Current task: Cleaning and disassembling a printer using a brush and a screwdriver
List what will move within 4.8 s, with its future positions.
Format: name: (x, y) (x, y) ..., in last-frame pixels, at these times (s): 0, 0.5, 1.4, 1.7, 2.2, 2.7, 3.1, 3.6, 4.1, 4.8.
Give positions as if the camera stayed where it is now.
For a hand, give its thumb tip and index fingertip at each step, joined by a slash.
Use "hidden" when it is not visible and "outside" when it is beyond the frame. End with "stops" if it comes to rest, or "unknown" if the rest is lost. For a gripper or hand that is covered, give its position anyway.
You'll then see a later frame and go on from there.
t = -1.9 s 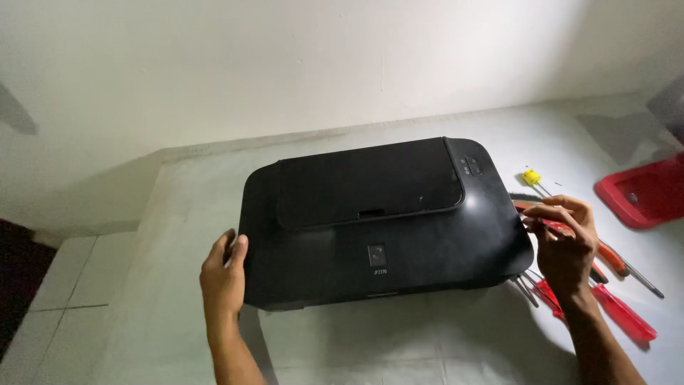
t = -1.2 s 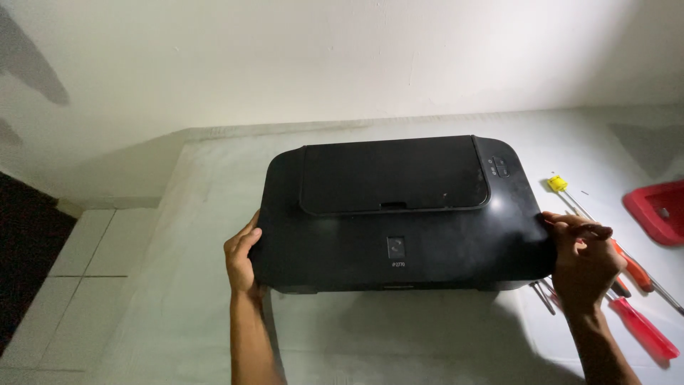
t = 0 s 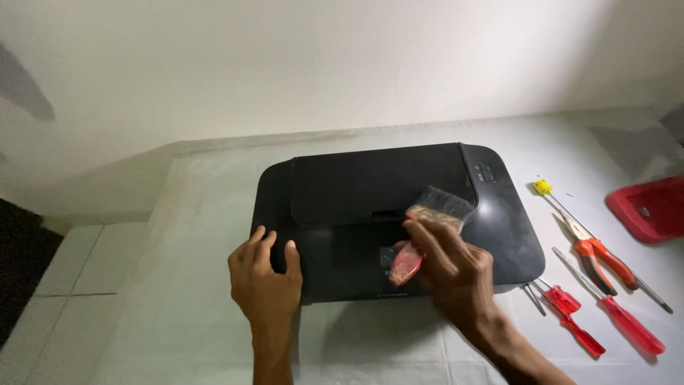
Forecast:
red-handled paintbrush: (427, 230) (392, 207) (430, 218) (599, 206) (510, 222) (392, 215) (392, 167) (277, 218) (257, 273) (462, 226)
left hand: (289, 244)/(274, 234) (251, 240)/(252, 232) (255, 237)/(256, 231) (254, 241)/(255, 234) (239, 243)/(244, 237) (234, 243)/(245, 235) (236, 242)/(246, 237) (229, 244)/(234, 234) (191, 266)/(201, 244) (253, 241)/(256, 232)
right hand: (402, 244)/(408, 224) (380, 204)/(387, 198) (453, 196)/(456, 179) (615, 186)/(617, 180) (528, 234)/(520, 226) (389, 241)/(378, 236) (392, 191)/(384, 184) (279, 243)/(274, 245) (280, 300)/(258, 304) (458, 207)/(473, 197)

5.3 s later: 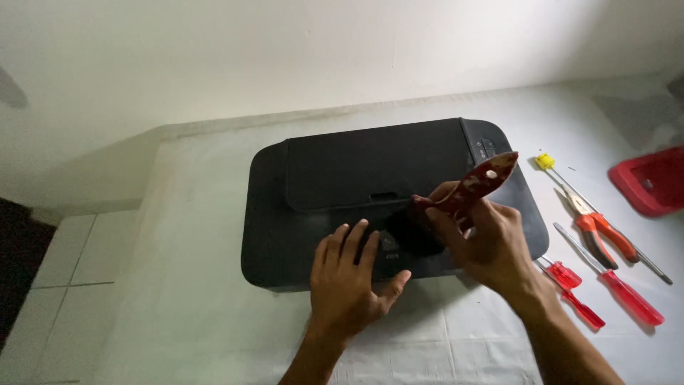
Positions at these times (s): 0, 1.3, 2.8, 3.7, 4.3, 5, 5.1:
black Canon printer: (391, 207) (391, 206) (392, 193) (394, 196) stops
red-handled paintbrush: (449, 205) (547, 240) (396, 155) (376, 173) (350, 188) (336, 134) (308, 151)
left hand: (407, 270)/(376, 235) (373, 148)/(376, 117) (291, 81)/(261, 67) (262, 111)/(278, 109) (250, 113)/(279, 113) (232, 112)/(286, 112) (236, 112)/(285, 113)
right hand: (430, 214)/(428, 196) (553, 247)/(549, 233) (393, 169)/(385, 147) (384, 193)/(383, 194) (347, 182)/(336, 180) (333, 144)/(334, 132) (307, 160)/(308, 148)

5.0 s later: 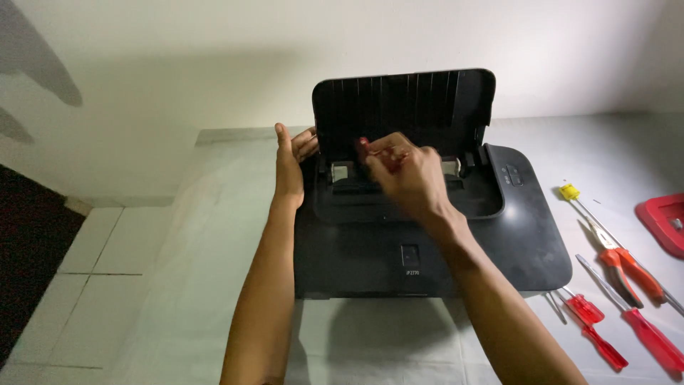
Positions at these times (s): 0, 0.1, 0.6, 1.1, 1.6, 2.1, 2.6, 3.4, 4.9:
red-handled paintbrush: (370, 152) (343, 166) (341, 182) (394, 179) (448, 176) (448, 181) (451, 209) (630, 240) (445, 330)
left hand: (274, 124)/(320, 127) (277, 125)/(319, 128) (271, 128)/(316, 127) (279, 128)/(313, 130) (328, 133)/(320, 127) (318, 128)/(317, 127) (310, 131)/(318, 130) (309, 131)/(316, 130) (327, 140)/(321, 125)
right hand: (365, 160)/(368, 150) (341, 174)/(342, 163) (344, 181)/(350, 178) (391, 176)/(397, 178) (443, 170)/(449, 173) (441, 190)/(442, 176) (457, 214)/(455, 208) (647, 230)/(648, 226) (490, 343)/(470, 335)

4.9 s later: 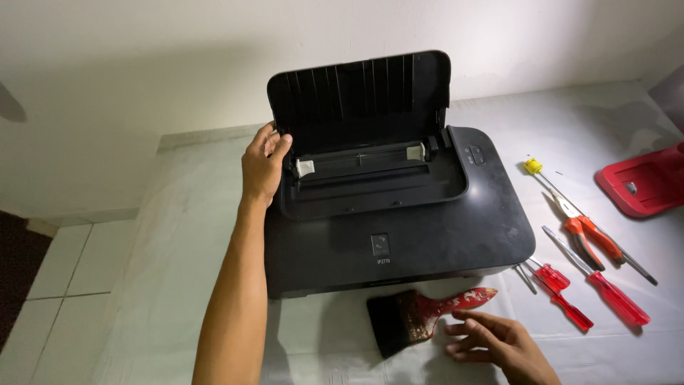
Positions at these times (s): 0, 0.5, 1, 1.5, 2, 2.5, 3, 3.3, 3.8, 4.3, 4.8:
black Canon printer: (385, 203) (384, 204) (379, 205) (386, 211) (387, 220) (389, 218) (388, 219) (388, 219) (385, 220) stops
left hand: (289, 136)/(283, 120) (265, 126)/(284, 120) (267, 138)/(276, 147) (266, 136)/(287, 137) (280, 190)/(274, 171) (288, 211)/(280, 187) (291, 214)/(280, 189) (292, 215)/(280, 190) (289, 219)/(276, 191) (318, 248)/(312, 235) (419, 296)/(401, 249)
right hand: (468, 321)/(450, 315) (494, 164)/(503, 145) (474, 109)/(462, 91) (467, 122)/(465, 105) (444, 176)/(465, 143) (440, 199)/(466, 158) (439, 203)/(466, 161) (439, 204)/(467, 162) (462, 257)/(477, 213) (489, 244)/(487, 221) (490, 245)/(487, 223)

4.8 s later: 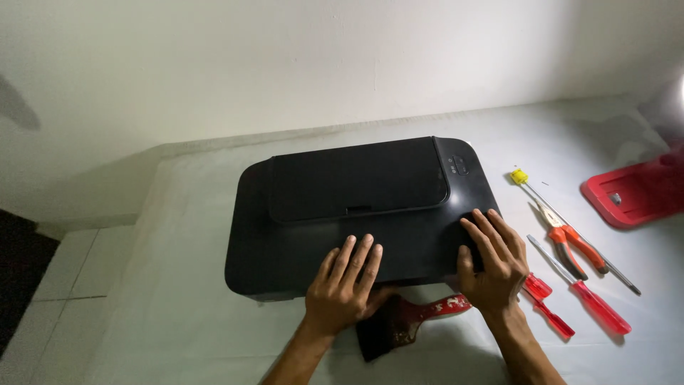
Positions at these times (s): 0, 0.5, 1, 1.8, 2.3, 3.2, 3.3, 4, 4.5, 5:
black Canon printer: (363, 220) (362, 219) (358, 219) (358, 219) (365, 217) (367, 213) (365, 212) (365, 182) stops
left hand: (395, 290)/(379, 245) (391, 293)/(379, 252) (372, 277)/(381, 252) (373, 274)/(382, 254) (373, 273)/(385, 254) (380, 259)/(361, 230) (377, 237)/(356, 208) (330, 65)/(324, 44) (352, 108)/(321, 4) (355, 113)/(324, 13)
right hand: (467, 244)/(464, 222) (467, 243)/(465, 222) (468, 244)/(462, 223) (402, 281)/(411, 256) (411, 285)/(434, 239) (466, 254)/(556, 228) (465, 253)/(554, 225) (439, 262)/(448, 225) (427, 267)/(443, 226) (427, 265)/(444, 227)

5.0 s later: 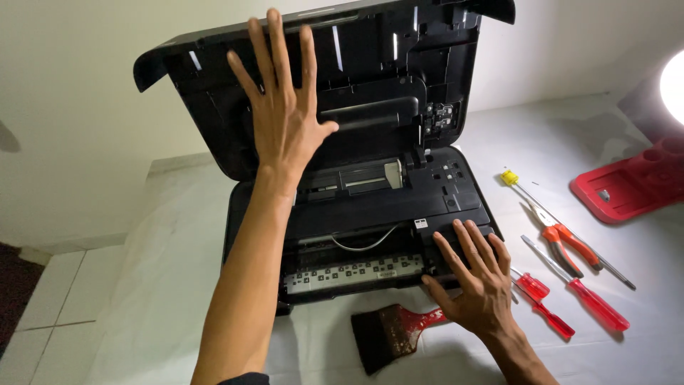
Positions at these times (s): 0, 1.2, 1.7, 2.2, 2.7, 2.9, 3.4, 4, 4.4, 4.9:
long yellow-handled screwdriver: (556, 220) (556, 220) (548, 210) (563, 159) (503, 100) (465, 95) (442, 85) stops
left hand: (343, 125)/(306, 28) (426, 283)/(430, 267) (413, 277)/(416, 268) (420, 275)/(423, 261) (454, 157)/(459, 136) (449, 145)/(451, 140) (443, 143)/(438, 139) (444, 145)/(434, 137) stops
right hand: (423, 275)/(437, 236) (547, 237)/(539, 234) (550, 213)/(550, 214) (567, 168)/(565, 168) (478, 117)/(485, 119) (447, 110)/(453, 105) (433, 102)/(436, 94) (439, 103)/(444, 93) (438, 101)/(444, 91) (433, 106)/(441, 93)

